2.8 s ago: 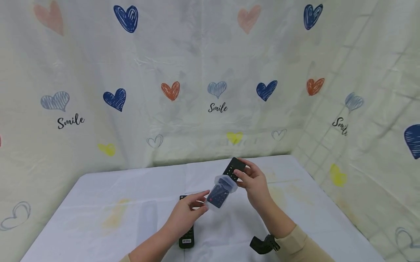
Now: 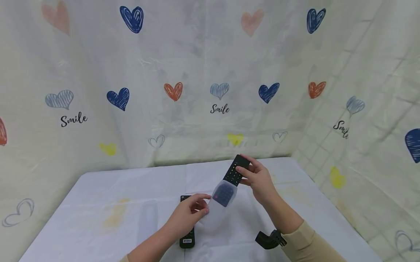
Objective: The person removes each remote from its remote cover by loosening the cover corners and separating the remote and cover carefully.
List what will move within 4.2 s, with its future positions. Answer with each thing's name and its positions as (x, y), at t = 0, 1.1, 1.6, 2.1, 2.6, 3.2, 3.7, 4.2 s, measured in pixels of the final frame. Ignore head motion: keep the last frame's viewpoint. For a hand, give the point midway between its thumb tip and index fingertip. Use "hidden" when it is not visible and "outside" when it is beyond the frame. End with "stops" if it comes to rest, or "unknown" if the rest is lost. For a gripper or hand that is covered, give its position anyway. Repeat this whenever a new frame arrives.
black remote with red power button: (232, 180) (239, 171) (231, 188) (228, 199) (228, 204) (228, 203) (223, 200) (220, 197)
translucent silicone remote cover: (223, 194) (205, 211) (189, 208) (146, 217) (126, 226) stops
left hand: (216, 204) (205, 202) (187, 199) (144, 205) (126, 215) (125, 210) (200, 206) (220, 206)
right hand: (244, 162) (253, 153) (242, 168) (235, 180) (234, 184) (234, 183) (230, 179) (227, 176)

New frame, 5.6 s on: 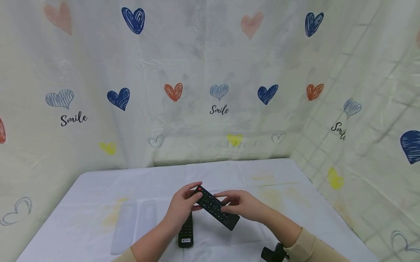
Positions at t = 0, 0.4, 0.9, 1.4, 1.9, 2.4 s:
black remote with red power button: (217, 207) (215, 206) (216, 202) (217, 202) (219, 212) (221, 215)
left hand: (207, 187) (209, 185) (211, 186) (216, 197) (219, 210) (220, 214)
right hand: (223, 204) (221, 200) (223, 193) (224, 195) (226, 205) (227, 207)

